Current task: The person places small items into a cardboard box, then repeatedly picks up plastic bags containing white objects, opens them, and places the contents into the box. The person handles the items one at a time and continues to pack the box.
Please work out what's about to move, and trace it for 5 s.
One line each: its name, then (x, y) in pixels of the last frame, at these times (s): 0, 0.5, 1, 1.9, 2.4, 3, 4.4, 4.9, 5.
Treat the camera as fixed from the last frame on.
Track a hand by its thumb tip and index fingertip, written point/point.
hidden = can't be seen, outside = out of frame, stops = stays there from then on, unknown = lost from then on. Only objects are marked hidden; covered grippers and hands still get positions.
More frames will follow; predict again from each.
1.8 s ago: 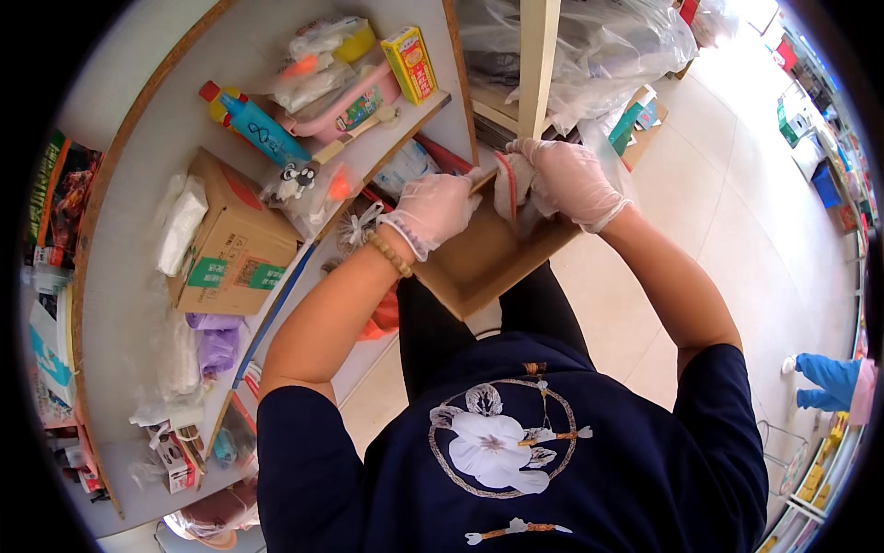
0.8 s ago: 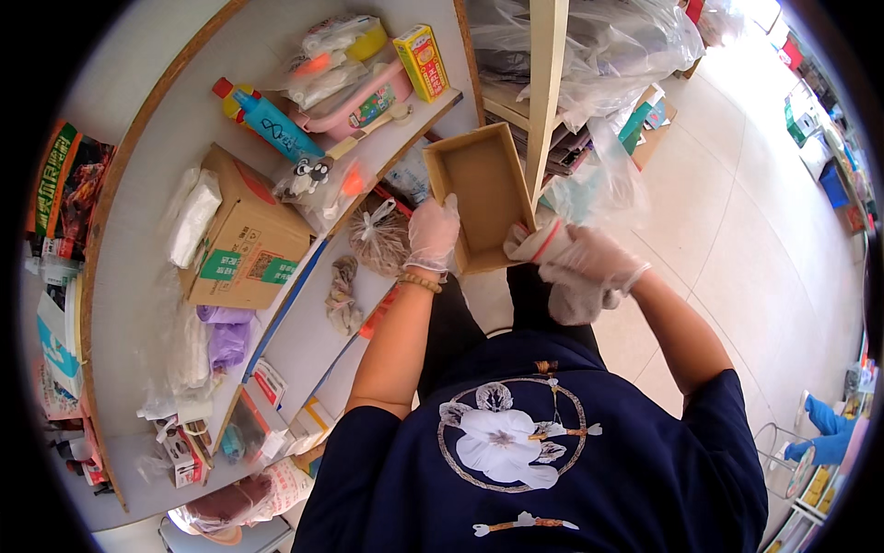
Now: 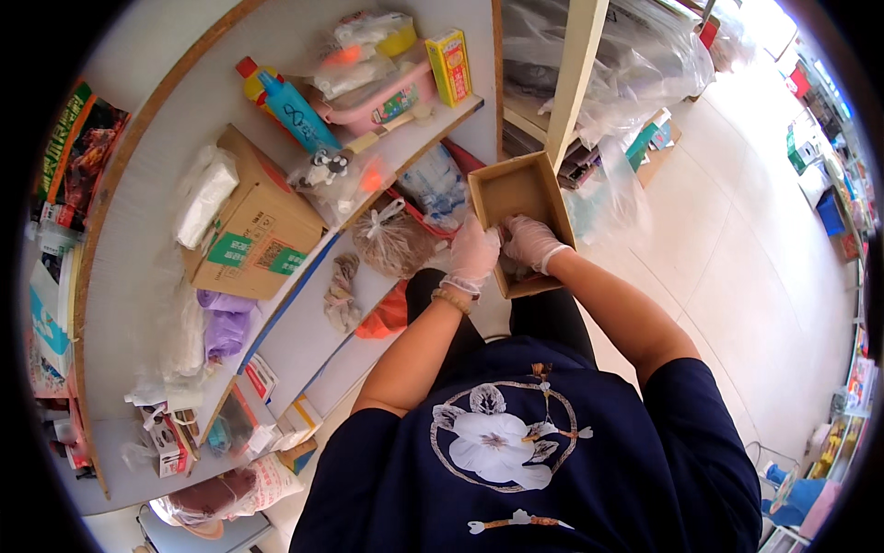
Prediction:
small open cardboard box: (522, 221) (528, 226) (513, 228) (506, 223) (491, 202) (526, 256) (492, 277) (480, 278) (480, 279)
gray cloth with red trim: (515, 257) (530, 248) (495, 268) (585, 209) (588, 262) (591, 280) (566, 292) (560, 296) (560, 297)
clear bag of small black and white parts: (325, 167) (325, 167) (325, 167) (325, 167) (325, 167) (325, 167) (465, 229) (478, 232) (478, 236)
left hand: (492, 229)/(475, 203) (490, 226)/(474, 191) (483, 220)/(465, 206) (474, 211)/(454, 194) (457, 199)/(446, 194) (509, 234)/(483, 235) (456, 199)/(463, 204) (467, 224)/(468, 220) (471, 228)/(468, 226)
right hand: (505, 240)/(507, 235) (530, 221)/(533, 219) (486, 264)/(482, 261) (611, 164)/(592, 162) (584, 218)/(579, 206) (560, 245)/(562, 209) (520, 254)/(523, 218) (509, 256)/(516, 225) (509, 256)/(515, 227)

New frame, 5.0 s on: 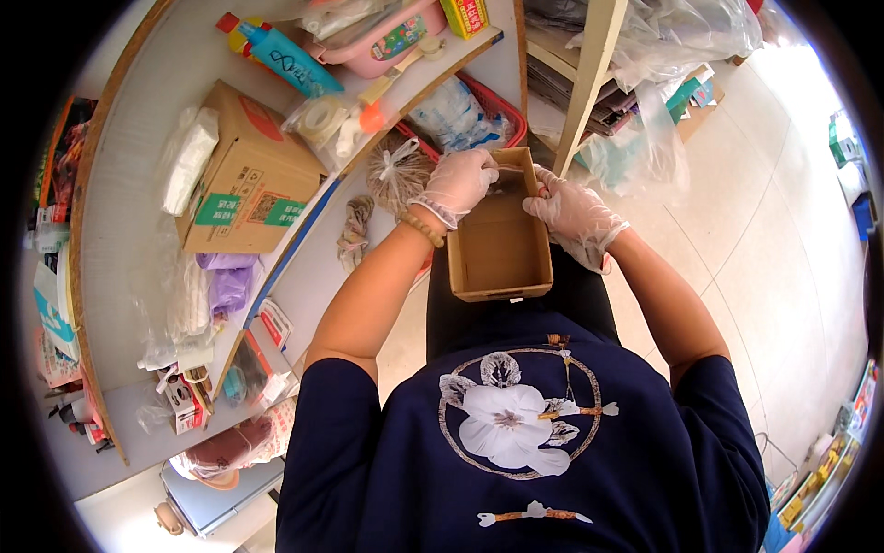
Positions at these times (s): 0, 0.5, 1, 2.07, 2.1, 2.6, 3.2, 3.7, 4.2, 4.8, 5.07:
small open cardboard box: (499, 228) (501, 236) (503, 234) (505, 227) (507, 227) (504, 228) (503, 227) (504, 227) (503, 227) (505, 230) (514, 238)
clear bag of tape rolls: (322, 120) (322, 120) (322, 120) (322, 120) (323, 120) (335, 118) (342, 109) (348, 107) (393, 119) (461, 142) (485, 174)
left hand: (490, 171)/(488, 168) (488, 167)/(481, 172) (489, 176)/(479, 173) (417, 112)/(387, 80) (394, 99)/(361, 70) (347, 125)/(316, 97) (341, 114)/(325, 89) (336, 111)/(339, 95) (323, 71)/(321, 65) (434, 116)/(431, 109) (474, 149)/(468, 136)
right hand: (531, 204)/(540, 173) (531, 210)/(538, 183) (534, 211)/(540, 185) (534, 204)/(542, 180) (534, 205)/(542, 180) (531, 204)/(541, 182) (531, 204)/(541, 181) (530, 203)/(540, 180) (531, 205)/(542, 182) (537, 216)/(548, 186) (549, 208)/(547, 184)

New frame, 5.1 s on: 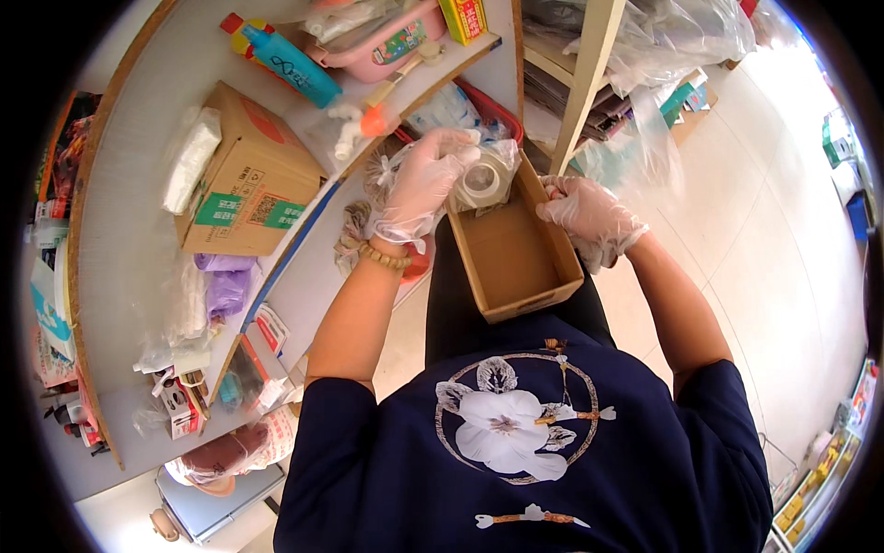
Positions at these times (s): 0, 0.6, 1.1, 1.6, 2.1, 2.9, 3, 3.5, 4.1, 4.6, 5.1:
small open cardboard box: (512, 241) (519, 237) (513, 230) (514, 228) (515, 229) (515, 226) (516, 224) (512, 218) (519, 217) (508, 224) (504, 236)
clear bag of tape rolls: (483, 178) (504, 206) (508, 195) (511, 187) (505, 218) (501, 247) (501, 245) (493, 228) (501, 202) stops
left hand: (474, 152)/(468, 140) (505, 196)/(501, 183) (490, 188)/(489, 182) (497, 190)/(495, 176) (490, 199)/(508, 194) (499, 234)/(515, 228) (496, 232)/(512, 224) (502, 206)/(505, 202) (483, 190)/(476, 187) (503, 176)/(480, 167) (390, 141)/(363, 102)
right hand: (547, 211)/(545, 188) (549, 215)/(550, 192) (546, 215)/(548, 192) (549, 215)/(551, 193) (546, 214)/(549, 193) (544, 215)/(546, 194) (543, 216)/(546, 195) (542, 221)/(550, 215) (551, 215)/(556, 212) (548, 215)/(553, 208) (542, 214)/(552, 204)

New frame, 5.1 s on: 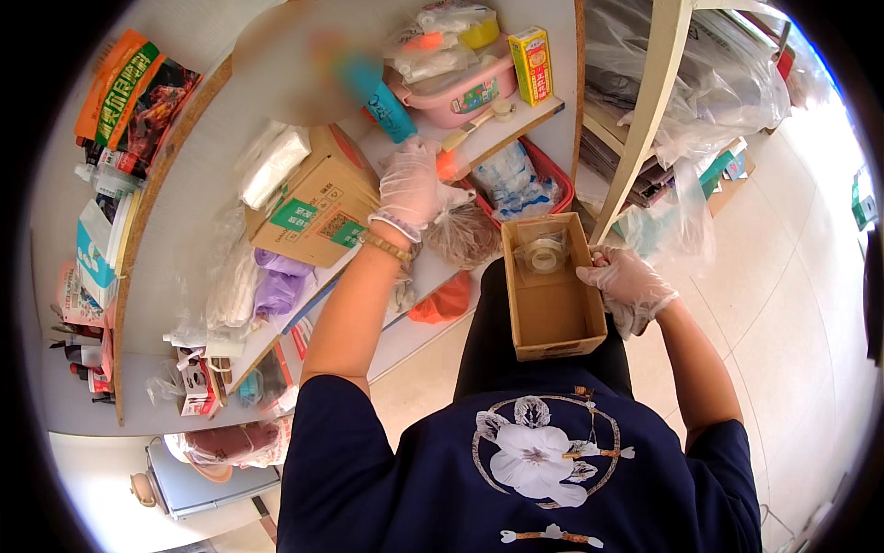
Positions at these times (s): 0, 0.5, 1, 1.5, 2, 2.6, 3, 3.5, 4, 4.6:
gray cloth with red trim: (627, 315) (637, 309) (680, 250) (690, 249) (574, 210) (634, 207) (625, 227) (604, 230) (674, 219) (635, 213)
WAQUAN bag with white and orange faucet: (443, 166) (434, 173) (503, 172) (554, 192) (551, 182) (575, 201) (590, 214) (583, 227) (556, 217) (579, 251)
left hand: (456, 186)/(436, 146) (419, 180)/(424, 156) (477, 178)/(480, 160) (544, 200)/(534, 174) (589, 226)/(581, 192) (595, 231)/(598, 198) (577, 211)/(581, 188) (575, 201)/(585, 200) (523, 181)/(547, 189) (579, 213)/(573, 193)
right hand: (583, 272)/(593, 264) (627, 264)/(627, 257) (727, 230)/(698, 212) (715, 211)/(698, 206) (554, 212)/(575, 170) (683, 154)/(657, 148) (616, 195)/(613, 180) (619, 185)/(604, 194) (721, 186)/(695, 167) (620, 239)/(614, 199)

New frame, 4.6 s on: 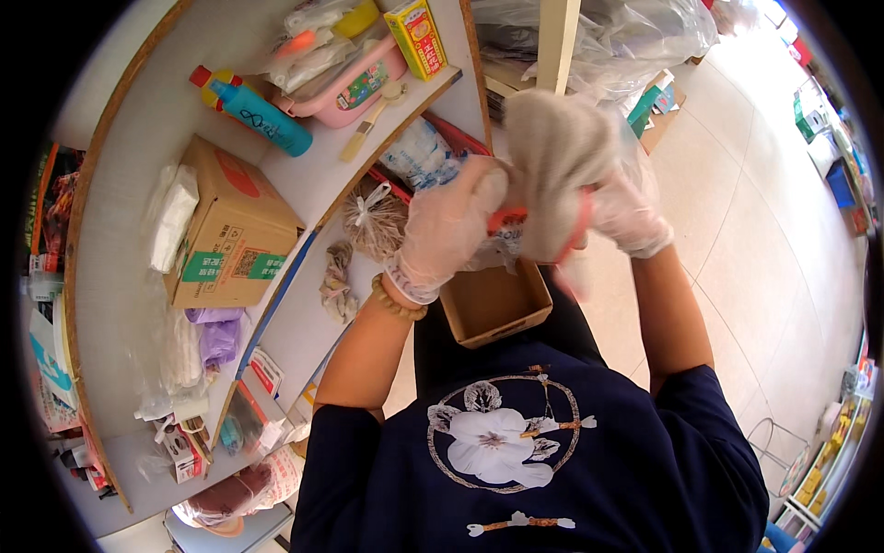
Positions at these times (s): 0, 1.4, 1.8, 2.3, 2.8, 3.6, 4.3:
gray cloth with red trim: (557, 173) (586, 190) (527, 203) (569, 181) (562, 160) (562, 189) (569, 155)
WAQUAN bag with white and orange faucet: (500, 228) (484, 234) (478, 229) (488, 194) (508, 208) (483, 188) (503, 175)
left hand: (492, 187)/(483, 165) (500, 187)/(506, 181) (506, 177)/(501, 164) (451, 156)/(450, 154) (526, 156)/(514, 152) (446, 105)/(457, 122) (433, 143)/(442, 143)
right hand: (543, 206)/(531, 161) (568, 198)/(568, 121) (495, 206)/(492, 175) (548, 179)/(541, 149) (544, 151)/(537, 133) (543, 167)/(543, 145) (556, 149)/(544, 145)

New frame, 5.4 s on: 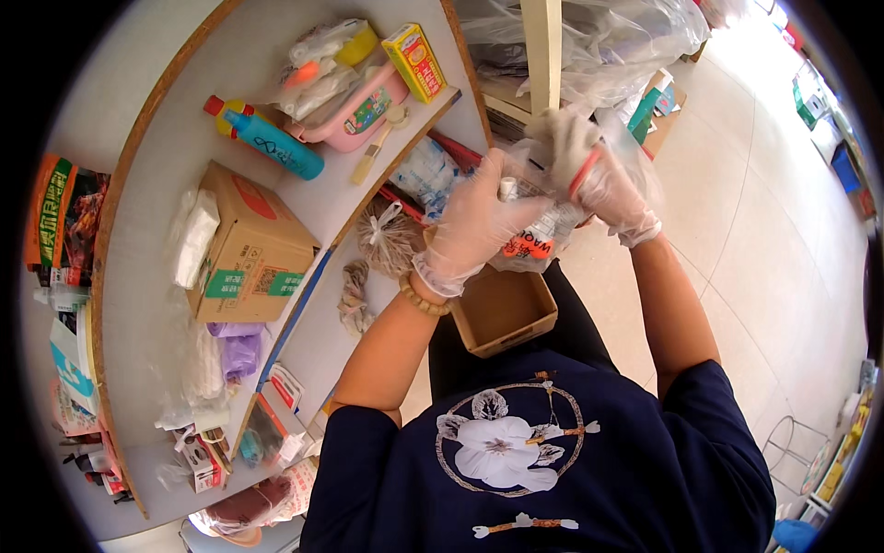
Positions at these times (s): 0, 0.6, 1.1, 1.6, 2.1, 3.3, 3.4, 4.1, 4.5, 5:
gray cloth with red trim: (572, 152) (588, 153) (559, 188) (572, 176) (571, 167) (551, 231) (551, 230) (572, 228) (541, 264) (537, 264)
WAQUAN bag with white and orange faucet: (530, 221) (534, 221) (518, 194) (520, 186) (531, 212) (496, 228) (495, 226) (471, 229) (473, 251) (490, 252)
left hand: (551, 202)/(523, 174) (535, 196)/(517, 176) (511, 168)/(493, 161) (501, 164)/(478, 160) (523, 190)/(500, 173) (451, 204)/(453, 186) (453, 202)/(450, 181) (462, 240)/(471, 204) (475, 247)/(462, 232) (487, 241)/(479, 225)
right hand: (551, 147)/(546, 140) (582, 121)/(569, 124) (547, 170)/(538, 168) (569, 147)/(559, 149) (547, 153)/(543, 147) (541, 215)/(534, 220) (540, 213)/(533, 217) (559, 191)/(553, 199) (526, 275)/(548, 245) (530, 274)/(548, 251)

